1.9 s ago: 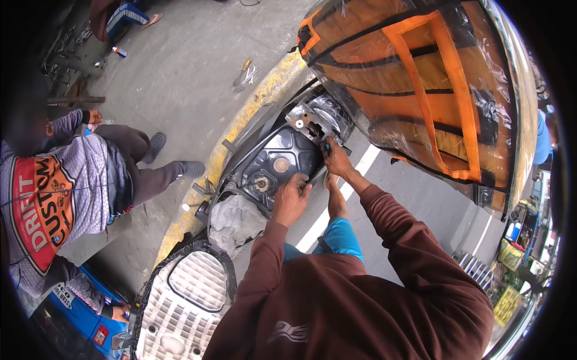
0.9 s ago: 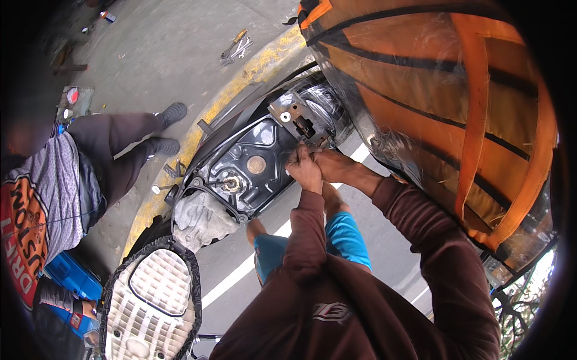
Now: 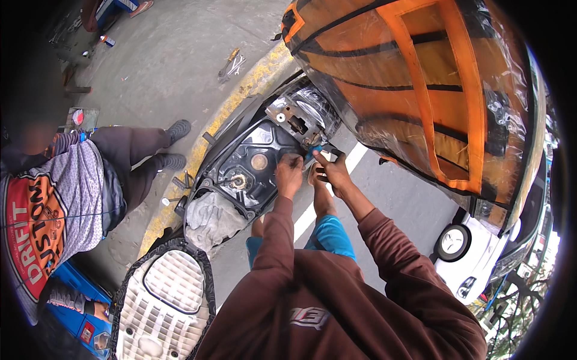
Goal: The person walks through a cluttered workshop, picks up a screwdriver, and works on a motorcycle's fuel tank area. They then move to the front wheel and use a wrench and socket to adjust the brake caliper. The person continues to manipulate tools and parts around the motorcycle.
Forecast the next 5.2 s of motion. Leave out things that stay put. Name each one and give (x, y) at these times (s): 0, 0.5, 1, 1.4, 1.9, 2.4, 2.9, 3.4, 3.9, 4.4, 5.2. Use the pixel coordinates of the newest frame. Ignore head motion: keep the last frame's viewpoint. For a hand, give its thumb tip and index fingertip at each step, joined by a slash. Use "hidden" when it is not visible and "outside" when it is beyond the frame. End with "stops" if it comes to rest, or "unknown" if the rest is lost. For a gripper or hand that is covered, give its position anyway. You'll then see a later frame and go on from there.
left hand: (300, 158)/(299, 159) (285, 155)/(282, 154) (240, 117)/(238, 104) (242, 110)/(243, 97) (248, 138)/(243, 132) (249, 160)/(244, 153) (235, 112)/(237, 99) (242, 108)/(246, 97) (240, 113)/(241, 104) (245, 110)/(243, 103) (247, 113)/(245, 105)
right hand: (313, 152)/(331, 148) (310, 151)/(301, 144) (297, 155)/(302, 147) (301, 153)/(310, 146) (315, 147)/(315, 149) (311, 144)/(310, 145) (310, 143)/(310, 147) (309, 148)/(319, 143) (315, 154)/(307, 139) (308, 165)/(299, 151) (293, 159)/(303, 154)

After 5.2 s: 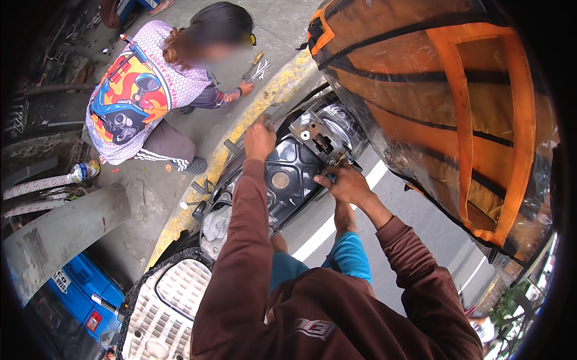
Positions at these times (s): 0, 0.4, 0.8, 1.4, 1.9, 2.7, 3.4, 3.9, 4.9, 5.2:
blue-handled hand tool: (330, 177) (334, 178) (338, 176) (346, 173) (338, 176) (342, 171) (342, 172) (340, 174) (337, 169) (337, 169)
left hand: (270, 125)/(269, 116) (268, 116)/(271, 106) (293, 119)/(283, 110) (272, 116)/(270, 108) (259, 146)/(254, 133) (263, 164)/(264, 152) (314, 140)/(309, 138) (314, 134)/(309, 134) (318, 132)/(312, 129) (318, 130)/(314, 126)
right hand: (317, 180)/(327, 173) (317, 182)/(332, 174) (322, 175)/(333, 172) (332, 171)/(341, 165) (333, 165)/(336, 167) (334, 164)/(340, 166) (335, 165)/(340, 168) (335, 165)/(340, 167) (365, 161)/(367, 167) (328, 137)/(327, 126)

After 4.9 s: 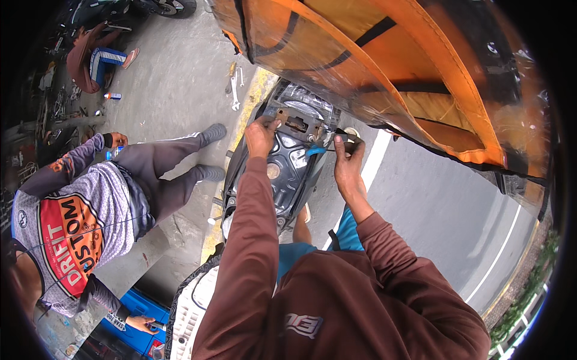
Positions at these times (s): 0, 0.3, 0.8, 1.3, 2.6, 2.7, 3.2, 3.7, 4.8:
left hand: (279, 122)/(273, 121) (276, 121)/(272, 119) (278, 121)/(271, 118) (267, 125)/(266, 117) (259, 144)/(251, 122) (257, 146)/(249, 125) (258, 160)/(252, 141) (273, 162)/(269, 151) (299, 153)/(298, 149)
right hand: (333, 136)/(343, 139) (283, 126)/(277, 116) (277, 123)/(272, 116) (273, 123)/(274, 117) (268, 119)/(282, 120) (268, 117)/(283, 120) (275, 119)/(284, 117) (310, 127)/(323, 134) (300, 155)/(327, 144)

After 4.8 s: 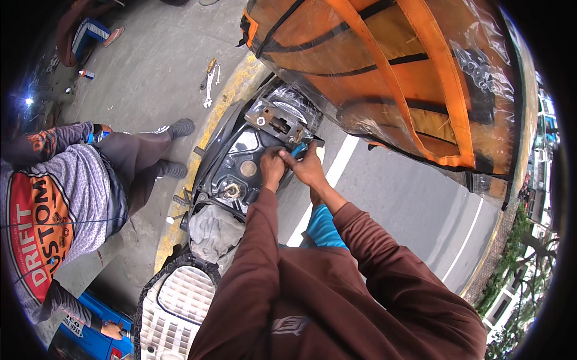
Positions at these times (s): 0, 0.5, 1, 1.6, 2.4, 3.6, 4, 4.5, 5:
blue-handled hand tool: (298, 150) (298, 146) (298, 143) (299, 146) (283, 144) stops
left hand: (282, 149)/(281, 146) (285, 149)/(288, 139) (286, 146)/(290, 137) (286, 145)/(291, 137) (278, 144)/(283, 135) (281, 145)/(287, 136) (282, 145)/(288, 136) (281, 145)/(289, 136) (281, 143)/(283, 137)
right hand: (288, 150)/(310, 143) (299, 157)/(292, 148) (291, 147)/(301, 138) (299, 151)/(307, 155) (299, 152)/(307, 154) (300, 158)/(304, 154) (312, 152)/(314, 139) (312, 150)/(313, 138) (291, 150)/(295, 155)

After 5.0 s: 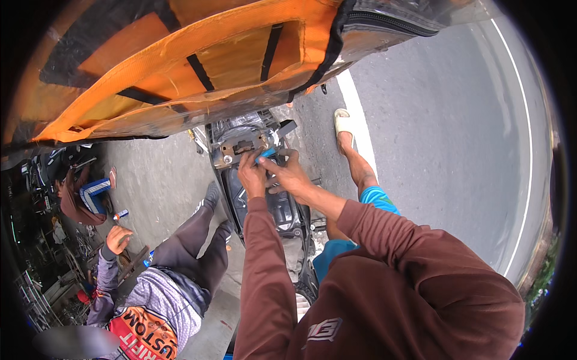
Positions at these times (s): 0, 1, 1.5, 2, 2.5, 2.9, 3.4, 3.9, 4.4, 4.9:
blue-handled hand tool: (265, 155) (255, 161) (264, 156) (265, 156) (266, 155) (267, 155) (262, 157) (257, 158) (258, 162) (259, 166)
right hand: (265, 162)/(280, 157) (264, 169)/(258, 158) (261, 169)/(268, 144) (265, 169)/(260, 165) (257, 171)/(259, 160) (263, 169)/(267, 146) (262, 166)/(260, 158) (261, 169)/(260, 154) (263, 168)/(255, 155) (264, 165)/(259, 157)

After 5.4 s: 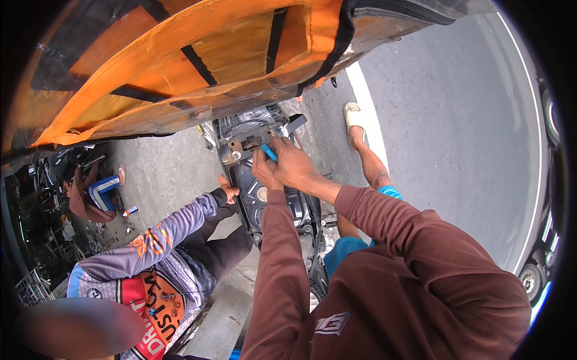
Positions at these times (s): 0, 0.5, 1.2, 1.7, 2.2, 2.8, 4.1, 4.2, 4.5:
blue-handled hand tool: (269, 152) (271, 149) (268, 151) hidden hidden (272, 161) hidden hidden (280, 149)
right hand: (271, 164)/(271, 149) (270, 155)/(273, 133) (272, 153)/(274, 139) (269, 161)/(264, 148) (273, 159)/(268, 150) (278, 158)/(268, 151) (280, 147)/(274, 137) (278, 148)/(271, 136) (276, 159)/(268, 146)

